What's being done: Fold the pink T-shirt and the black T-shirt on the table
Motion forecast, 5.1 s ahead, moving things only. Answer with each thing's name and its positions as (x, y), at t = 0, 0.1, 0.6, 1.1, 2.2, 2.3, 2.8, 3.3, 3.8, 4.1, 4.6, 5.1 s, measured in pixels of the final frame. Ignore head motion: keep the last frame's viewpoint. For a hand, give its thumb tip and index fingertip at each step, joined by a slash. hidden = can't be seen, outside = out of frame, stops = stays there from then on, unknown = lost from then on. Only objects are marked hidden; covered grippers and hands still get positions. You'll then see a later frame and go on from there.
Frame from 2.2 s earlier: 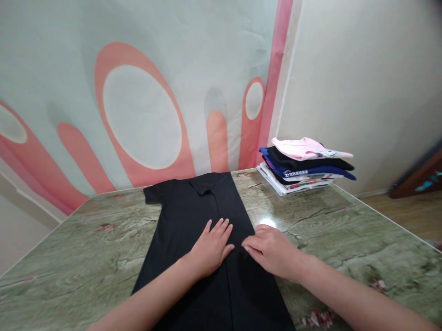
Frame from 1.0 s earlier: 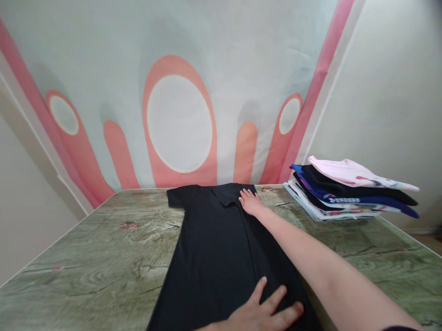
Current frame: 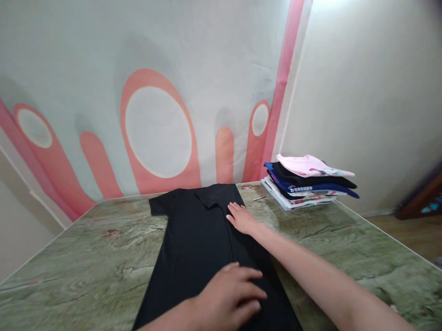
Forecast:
black T-shirt: (207, 252) (207, 252) (207, 252) (213, 237) (214, 234) (215, 234) (219, 231) (219, 233) (220, 233) stops
left hand: (254, 298)/(266, 292) (231, 244)/(237, 240) (202, 192)/(196, 192) (205, 187)/(202, 187) (212, 189)/(209, 177) unknown
right hand: (228, 216)/(228, 206) (228, 216)/(228, 205) (229, 216)/(227, 207) (230, 215)/(227, 207) (222, 213)/(217, 207) (223, 212)/(218, 209) (240, 202)/(234, 203) (239, 202)/(233, 204) (237, 203)/(229, 199) (232, 207)/(224, 206) (232, 206)/(226, 208) (239, 202)/(232, 204)

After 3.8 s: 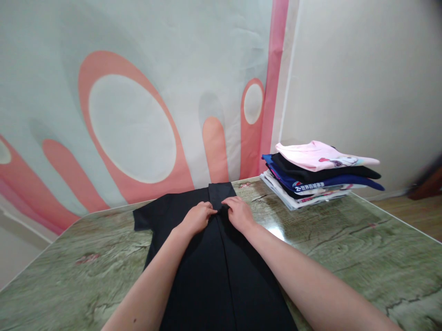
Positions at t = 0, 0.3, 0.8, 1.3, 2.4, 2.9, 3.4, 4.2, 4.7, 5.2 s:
black T-shirt: (210, 255) (211, 254) (217, 249) (213, 254) (188, 307) stops
left hand: (210, 215)/(220, 214) (207, 205)/(216, 204) (224, 195)/(228, 189) (229, 199)/(230, 190) (182, 250)/(183, 232) (181, 253)/(181, 234) (181, 253)/(182, 234) (189, 246)/(189, 229) unknown
right hand: (232, 209)/(222, 205) (226, 214)/(218, 214) (226, 213)/(219, 216) (235, 207)/(227, 209) (214, 226)/(213, 210) (213, 225)/(214, 212) (223, 221)/(221, 211) (221, 222)/(223, 207) (228, 220)/(229, 206) unknown

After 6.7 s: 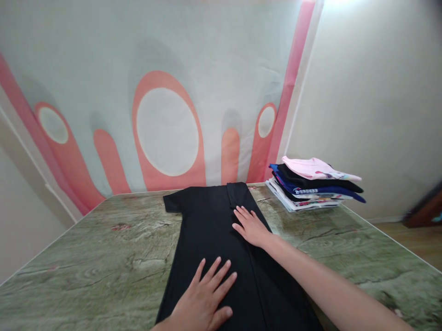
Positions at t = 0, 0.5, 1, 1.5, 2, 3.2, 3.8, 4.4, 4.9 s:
black T-shirt: (224, 250) (224, 250) (222, 249) (224, 249) (229, 249) (228, 259) (235, 261) (244, 264) (248, 270)
left hand: (229, 315)/(238, 279) (175, 205)/(172, 203) (172, 208)/(170, 207) (173, 208)/(173, 204) (220, 212)/(223, 209) outside/(205, 310) outside/(234, 323) outside/(259, 322) (207, 235)/(213, 226)
right hand: (235, 225)/(234, 212) (236, 226)/(234, 216) (236, 227)/(234, 216) (236, 226)/(234, 216) (237, 226)/(234, 217) (217, 189)/(217, 185) (229, 193)/(222, 185) (232, 189)/(226, 178) (251, 204)/(242, 200)

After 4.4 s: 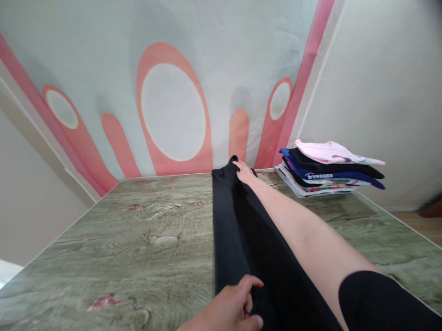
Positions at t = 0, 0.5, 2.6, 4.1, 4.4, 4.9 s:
black T-shirt: (251, 243) (254, 248) (249, 235) (244, 234) stops
left hand: (257, 330)/(265, 291) (215, 216)/(221, 208) (255, 288)/(260, 288) (257, 266)/(269, 245) (242, 226)/(242, 211) (239, 243)/(240, 221)
right hand: (239, 173)/(233, 163) (258, 189)/(249, 185) unknown

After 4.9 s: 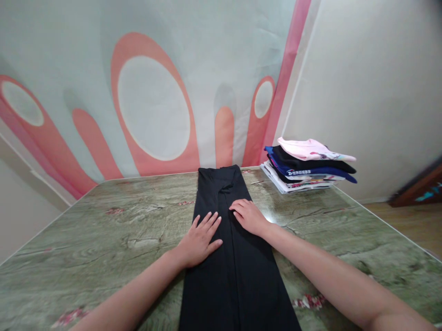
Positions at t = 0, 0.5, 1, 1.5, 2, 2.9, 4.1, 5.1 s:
black T-shirt: (231, 243) (231, 243) (231, 243) (231, 243) (231, 243) (231, 243) (225, 238) (214, 229)
left hand: (221, 243)/(223, 221) (220, 213)/(215, 199) (217, 217)/(211, 203) (216, 217)/(210, 204) (216, 217)/(210, 204) (206, 211)/(207, 202) (215, 234)/(223, 237) (220, 299)/(225, 296)
right hand: (238, 213)/(231, 211) (241, 210)/(234, 206) (237, 214)/(230, 208) (237, 214)/(229, 208) (237, 214)/(229, 208) (241, 212)/(233, 207) (230, 182)/(232, 186) (225, 166)/(226, 164)

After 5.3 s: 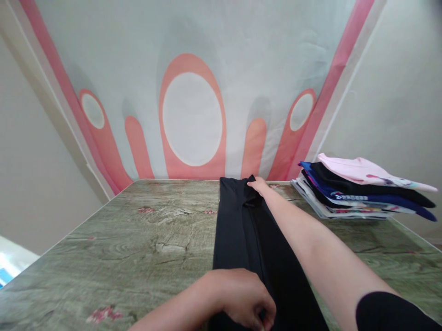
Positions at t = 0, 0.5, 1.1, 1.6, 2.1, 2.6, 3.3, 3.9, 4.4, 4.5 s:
black T-shirt: (253, 248) (255, 251) (258, 262) (265, 269) (265, 269) (265, 269) (265, 269) (256, 213) (255, 217) (254, 218)
left hand: outside outside (263, 266)/(271, 259) (254, 245)/(246, 224) outside (236, 206)/(235, 197) (221, 172)/(223, 172) (227, 167)/(227, 170) (222, 174)/(224, 173) (223, 177)/(225, 175)
right hand: (250, 179)/(251, 178) (250, 183)/(251, 180) (261, 185)/(260, 177) (270, 226)/(264, 218) (269, 226)/(263, 219) (269, 227)/(261, 220) (238, 222)/(232, 218) (239, 219)/(233, 215) (240, 219)/(234, 216) (241, 216)/(235, 214)

